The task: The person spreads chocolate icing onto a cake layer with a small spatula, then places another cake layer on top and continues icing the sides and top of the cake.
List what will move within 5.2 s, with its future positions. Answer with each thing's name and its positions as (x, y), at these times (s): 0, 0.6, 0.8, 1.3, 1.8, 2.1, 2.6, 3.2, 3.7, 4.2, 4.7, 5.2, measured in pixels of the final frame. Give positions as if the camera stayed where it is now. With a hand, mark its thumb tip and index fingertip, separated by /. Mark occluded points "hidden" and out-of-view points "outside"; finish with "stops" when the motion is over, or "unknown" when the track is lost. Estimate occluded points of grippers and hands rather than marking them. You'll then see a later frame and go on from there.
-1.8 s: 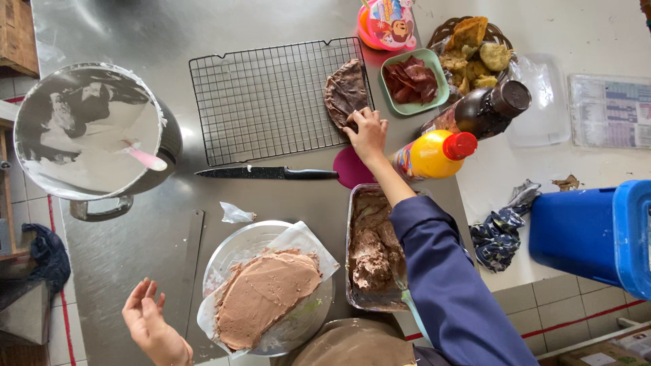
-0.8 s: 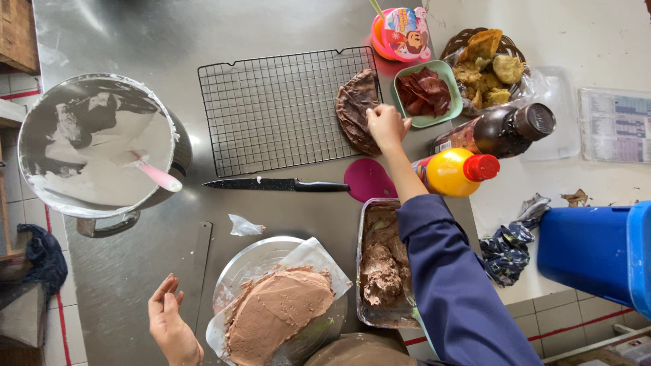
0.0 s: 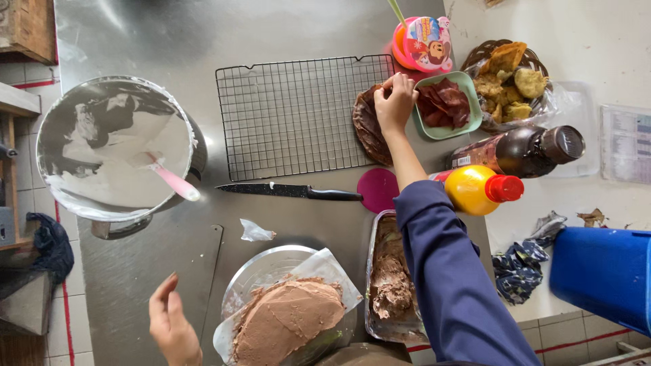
thin chocolate crepe: (370, 120) (372, 108) (374, 115) (367, 126) (366, 132) (384, 113) (348, 90) (254, 246) (230, 319) outside outside (246, 358)
thin chocolate crepe: hidden hidden hidden hidden hidden (317, 141) (266, 163) (321, 117) stops
left hand: (172, 295)/(173, 279) (331, 178)/(338, 176) (353, 141)/(361, 153) (350, 144)/(360, 148) (343, 148)/(347, 151) (299, 140)/(311, 147) (229, 194)/(244, 185) (229, 265)/(260, 244) (188, 351)/(193, 312) outside outside outside/(186, 363)
right hand: (381, 89)/(387, 87) (366, 130)/(373, 128) (356, 153)/(359, 148) (360, 148)/(361, 139) (367, 142)/(364, 140) (420, 91)/(420, 89) (381, 56)/(377, 55) (262, 256)/(254, 211) (257, 296)/(238, 289) (303, 360)/(293, 340) (317, 345)/(310, 340) (306, 330)/(304, 321)

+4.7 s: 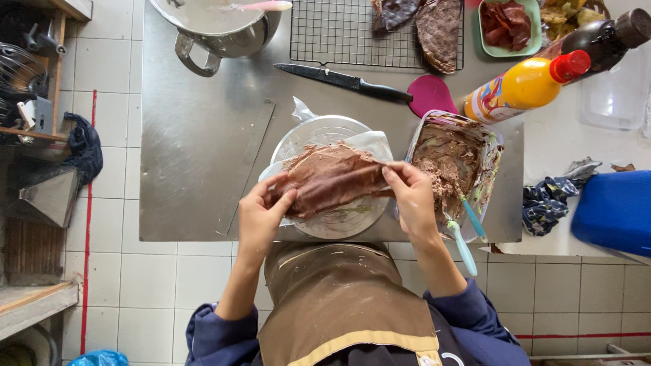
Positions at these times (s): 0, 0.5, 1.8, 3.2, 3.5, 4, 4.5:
thin chocolate crepe: (334, 189) (329, 155) (338, 176) (338, 173) (344, 178) (337, 186) (337, 186)
small teal spatula: (467, 206) (467, 206) (467, 206) (467, 206) (467, 206) (481, 212) (518, 202)
left hand: (293, 193)/(288, 177) (281, 162)/(276, 145) (321, 190)/(314, 165) (330, 191)/(325, 158) (338, 192)/(331, 156) (456, 250)/(469, 217) (445, 234)/(425, 195)
right hand: (386, 170)/(379, 168) (383, 146)/(383, 139) (374, 175)/(374, 157) (345, 216)/(341, 183) (387, 211)/(395, 180) (487, 229)/(505, 228) (533, 226)/(529, 211)

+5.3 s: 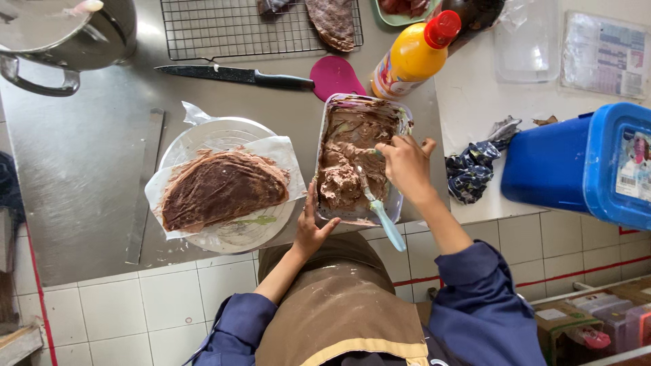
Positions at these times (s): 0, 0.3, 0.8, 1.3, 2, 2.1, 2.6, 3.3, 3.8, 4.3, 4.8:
thin chocolate crepe: (224, 190) (224, 190) (224, 190) (224, 190) (224, 190) (224, 190) (224, 190) (228, 192) (236, 190) stops
small teal spatula: (378, 151) (371, 160) (372, 161) (276, 179) (382, 181) stops
offset spatula with light blue handle: (376, 206) (376, 206) (376, 206) (376, 206) (376, 205) (375, 207) (355, 229) (263, 209) (258, 227) (255, 229) (249, 235)
half-round iced layer cake on parchment: (224, 190) (224, 190) (224, 190) (224, 190) (224, 190) (224, 190) (224, 190) (230, 192) (237, 190) stops
round cake turntable: (228, 185) (228, 185) (228, 185) (228, 185) (228, 185) (228, 185) (228, 185) (238, 183) stops
left hand: (340, 220)/(310, 185) (340, 221)/(310, 185) (338, 222)/(304, 187) (336, 225)/(302, 189) (339, 228)/(302, 189) (339, 227)/(300, 188) (227, 274)/(252, 248) (138, 231)/(171, 216) (156, 237)/(188, 223) (151, 235)/(183, 220) (144, 235)/(177, 219)
right hand: (390, 155)/(380, 150) (381, 161)/(373, 159) (377, 168)/(374, 164) (307, 178)/(290, 176) (383, 233)/(390, 218) (386, 236)/(393, 223) (352, 246)/(344, 237) (241, 227)/(243, 218) (237, 240)/(241, 229) (231, 250)/(231, 237) (227, 250)/(229, 243)

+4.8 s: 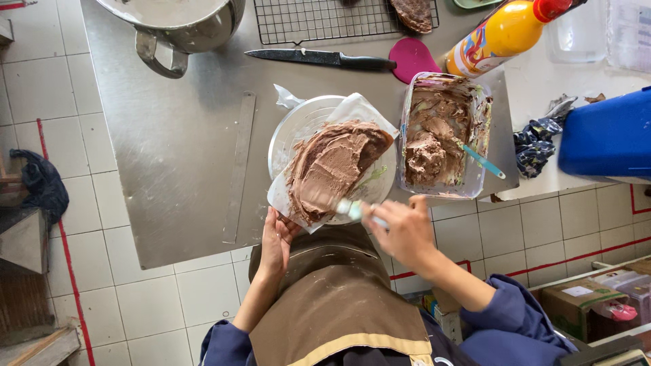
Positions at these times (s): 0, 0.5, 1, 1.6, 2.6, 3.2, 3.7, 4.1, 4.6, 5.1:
offset spatula with light blue handle: (356, 209) (355, 207) (358, 184) (361, 174) (366, 178) (368, 177) (366, 199) (379, 184) (383, 165) (396, 157)
left hand: (270, 208)/(288, 195) (268, 205)/(289, 194) (262, 202)/(283, 191) (262, 202)/(285, 192) (257, 196)/(284, 194) (267, 201)/(293, 201) (263, 195)/(289, 196) stops
right hand: (369, 216)/(369, 209) (369, 216)/(363, 207) (367, 195)/(369, 188) (370, 185)/(376, 185) (373, 193)/(374, 186) (378, 187)/(384, 189) (374, 208)/(379, 207) (385, 196)/(387, 188) (390, 176)/(396, 175) (394, 173)/(401, 172)

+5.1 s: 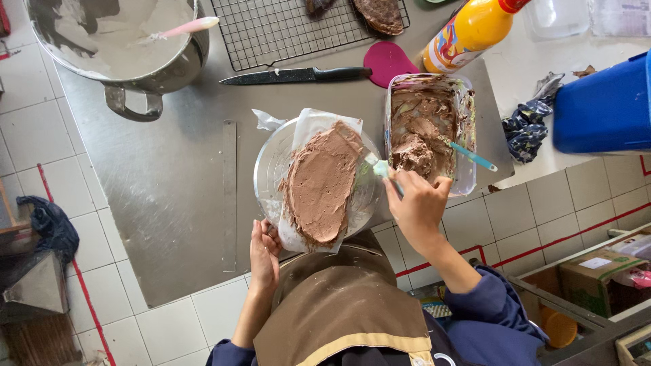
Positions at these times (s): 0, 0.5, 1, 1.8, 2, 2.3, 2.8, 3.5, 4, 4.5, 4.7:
offset spatula with light blue handle: (380, 169) (367, 168) (384, 180) (358, 218) (383, 177) (339, 235) (378, 204) (353, 217) (372, 190) (343, 203) (340, 225)
left hand: (255, 222)/(278, 213) (255, 219)/(278, 208) (249, 218)/(272, 204) (247, 224)/(273, 207) (243, 225)/(268, 208) (240, 225)/(266, 207) (239, 228)/(264, 208) stops
right hand: (382, 183)/(389, 181) (374, 174)/(381, 172) (390, 192)/(397, 193) (374, 223)/(383, 218) (384, 194)/(392, 192) (354, 241)/(355, 236) (379, 223)/(385, 221) (362, 227)/(369, 221) (375, 202)/(384, 200) (355, 207)/(361, 204) (351, 235)/(354, 231)

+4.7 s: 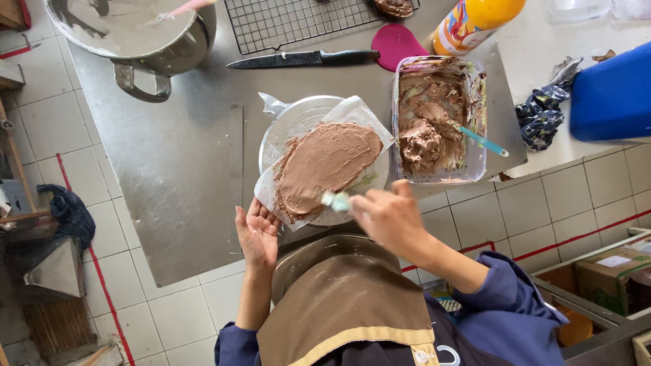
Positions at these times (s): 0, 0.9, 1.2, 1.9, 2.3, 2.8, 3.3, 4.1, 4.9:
thin chocolate crepe: (394, 8) (394, 8) (394, 8) (394, 8) (394, 8) (394, 8) outside outside outside
offset spatula with light blue handle: (340, 202) (403, 169) (407, 192) (474, 148) (474, 148) hidden hidden hidden hidden
half-round iced layer cake on parchment: (325, 168) (329, 161) (332, 157) (359, 119) stops
round cake turntable: (324, 162) (326, 156) (328, 154) (351, 127) stops
left hand: (236, 206)/(265, 187) (237, 199)/(259, 184) (239, 195)/(256, 181) (236, 159)/(231, 152) (265, 97)/(258, 85) (336, 23)/(329, 15) (371, 19)/(363, 22) outside outside
right hand: (352, 214)/(355, 210) (403, 192)/(409, 190) (419, 201)/(423, 193) (471, 171)/(486, 162) (418, 43)/(421, 36) (390, 5)/(394, 0) (392, 4)/(393, 3) outside outside

